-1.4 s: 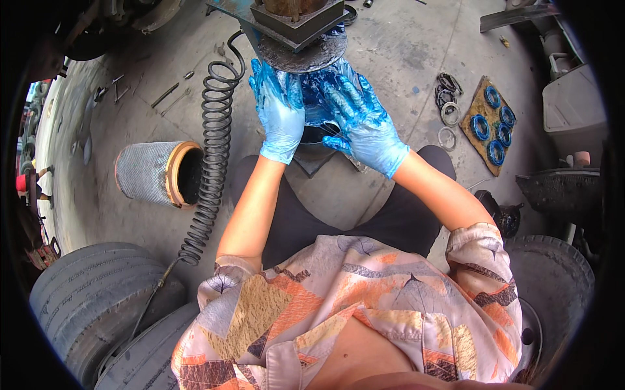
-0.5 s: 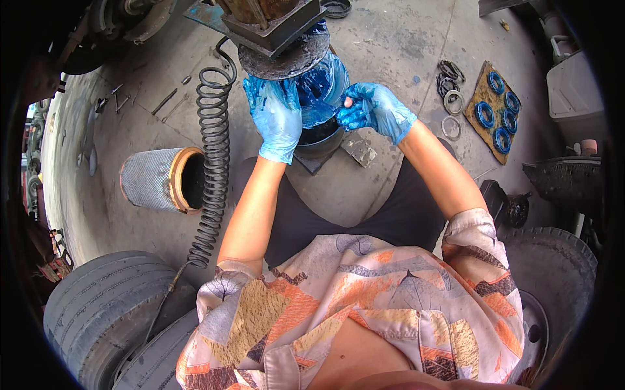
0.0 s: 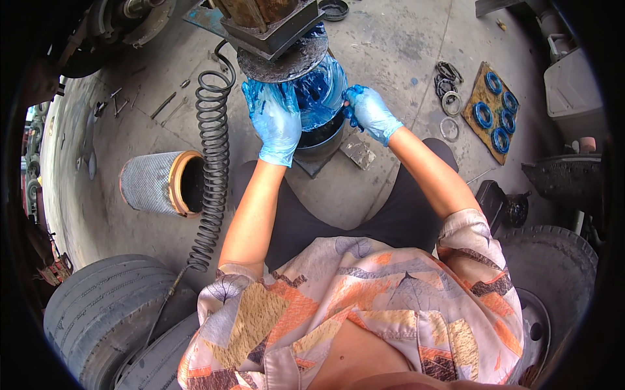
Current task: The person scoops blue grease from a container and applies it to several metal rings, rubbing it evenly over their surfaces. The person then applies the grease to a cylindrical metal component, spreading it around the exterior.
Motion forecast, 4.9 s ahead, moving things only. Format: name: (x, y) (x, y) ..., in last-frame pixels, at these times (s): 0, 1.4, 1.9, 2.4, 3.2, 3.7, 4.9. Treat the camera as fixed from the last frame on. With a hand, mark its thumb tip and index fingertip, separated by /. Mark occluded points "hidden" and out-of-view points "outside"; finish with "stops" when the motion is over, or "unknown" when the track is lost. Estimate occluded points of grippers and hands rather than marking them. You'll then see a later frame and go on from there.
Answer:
left hand: (289, 84)/(276, 74) (287, 87)/(269, 72) (287, 88)/(268, 73) (288, 88)/(268, 74) (287, 87)/(269, 73) (286, 86)/(272, 73) (318, 124)/(276, 76)
right hand: (345, 91)/(345, 104) (385, 39)/(338, 38) (384, 56)/(350, 46) (338, 85)/(322, 66) (362, 87)/(331, 77) (359, 94)/(338, 70) (340, 137)/(340, 100)

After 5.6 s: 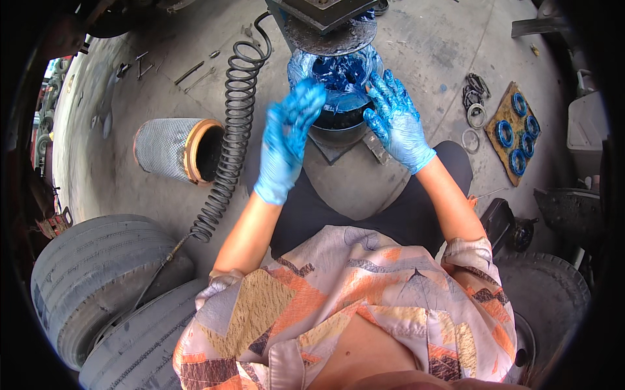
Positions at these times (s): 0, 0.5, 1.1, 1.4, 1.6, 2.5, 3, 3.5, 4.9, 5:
left hand: (286, 111)/(308, 87) (254, 104)/(288, 93) (261, 91)/(290, 73) (279, 109)/(280, 87) (283, 100)/(287, 92) (270, 102)/(276, 67) (267, 117)/(261, 84) (267, 118)/(257, 85) (308, 111)/(313, 68) (298, 99)/(305, 63)
right hand: (367, 114)/(369, 86) (368, 113)/(368, 86) (368, 111)/(368, 86) (368, 112)/(367, 86) (368, 111)/(368, 86) (373, 105)/(366, 81) (304, 117)/(301, 84) (350, 103)/(334, 84) (402, 99)/(395, 73) (414, 76)/(394, 57)

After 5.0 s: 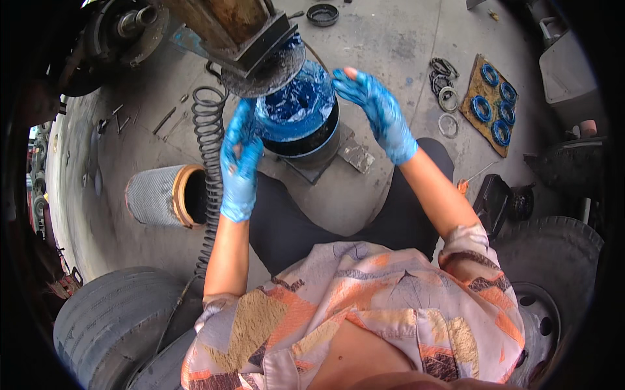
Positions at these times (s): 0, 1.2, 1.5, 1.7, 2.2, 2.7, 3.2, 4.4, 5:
left hand: (258, 137)/(256, 100) (267, 95)/(248, 82) (268, 96)/(248, 83) (268, 95)/(247, 82) (270, 94)/(248, 80) (267, 92)/(255, 81) (268, 92)/(255, 81) stops
right hand: (364, 85)/(342, 70) (327, 73)/(326, 53) (335, 73)/(340, 58) (335, 77)/(340, 62) (336, 80)/(337, 61) (339, 83)/(334, 63) (343, 89)/(334, 67) (348, 102)/(333, 76) (345, 117)/(325, 103)

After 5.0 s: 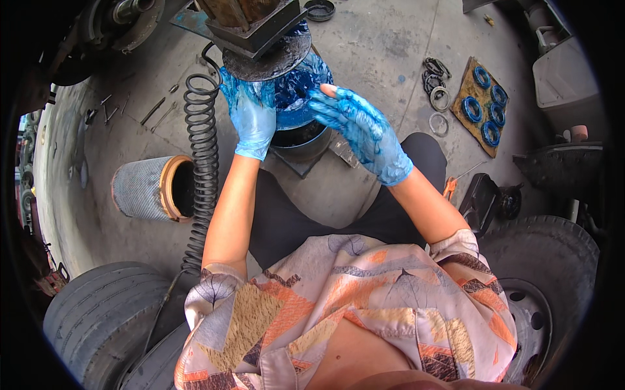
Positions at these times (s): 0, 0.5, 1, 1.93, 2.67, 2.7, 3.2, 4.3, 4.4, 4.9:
left hand: (269, 82)/(251, 72) (270, 81)/(251, 72) (270, 83)/(245, 65) (217, 143)/(255, 119) (252, 135)/(256, 108) (251, 138)/(255, 111) (227, 159)/(238, 125) (235, 118)/(263, 101) (235, 125)/(258, 108) (239, 130)/(238, 96)
right hand: (345, 107)/(325, 93) (350, 132)/(326, 121) (350, 111)/(338, 90) (315, 132)/(306, 111) (314, 129)/(303, 108) stops

